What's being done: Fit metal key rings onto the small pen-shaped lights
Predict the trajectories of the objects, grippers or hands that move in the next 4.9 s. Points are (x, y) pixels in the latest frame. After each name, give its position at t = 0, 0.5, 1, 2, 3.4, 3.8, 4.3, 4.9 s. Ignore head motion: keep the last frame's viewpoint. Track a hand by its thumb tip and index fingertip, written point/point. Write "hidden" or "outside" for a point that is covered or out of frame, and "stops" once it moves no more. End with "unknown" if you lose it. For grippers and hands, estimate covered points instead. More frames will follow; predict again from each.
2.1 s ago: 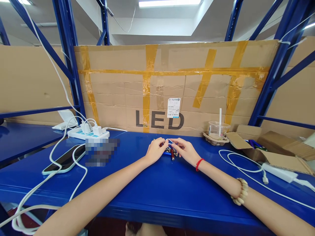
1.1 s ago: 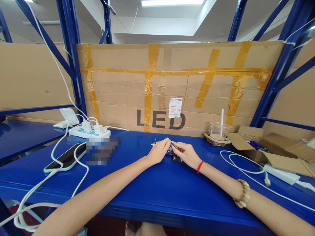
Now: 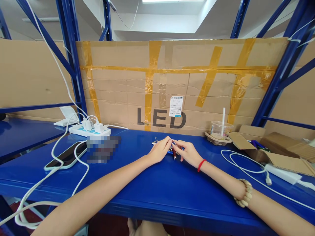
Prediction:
left hand: (172, 140)/(169, 146) (172, 140)/(169, 146) (175, 141)/(174, 145) (166, 140)/(166, 136) (157, 141)/(162, 143) (159, 143)/(160, 145) (170, 141)/(171, 141) (173, 141)/(173, 140)
right hand: (172, 145)/(171, 149) (174, 144)/(170, 142) (176, 141)/(170, 136) (180, 141)/(174, 141) (179, 143)/(175, 142) (179, 145)/(175, 141) (172, 146)/(172, 143) (174, 145)/(174, 144)

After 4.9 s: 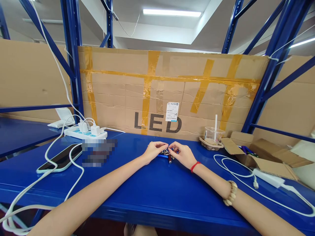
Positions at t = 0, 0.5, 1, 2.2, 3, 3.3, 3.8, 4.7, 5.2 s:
right hand: (169, 149)/(169, 148) (169, 149)/(168, 149) (170, 148)/(167, 148) (169, 148)/(167, 146) (170, 148)/(166, 142) stops

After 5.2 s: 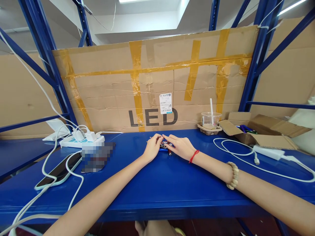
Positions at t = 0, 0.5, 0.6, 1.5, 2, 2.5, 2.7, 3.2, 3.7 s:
left hand: (162, 137)/(164, 140) (162, 138)/(162, 144) (162, 138)/(161, 144) (164, 138)/(164, 143) (164, 138)/(164, 143) (166, 139)/(166, 139) (167, 141)/(166, 141) (166, 145)/(167, 142) (167, 145)/(168, 141)
right hand: (166, 143)/(163, 135) (167, 142)/(163, 137) (167, 142)/(163, 136) (166, 144)/(168, 146) (167, 142)/(167, 144) (169, 138)/(164, 137) (168, 139)/(163, 136) (171, 137)/(167, 135) (172, 139)/(169, 139)

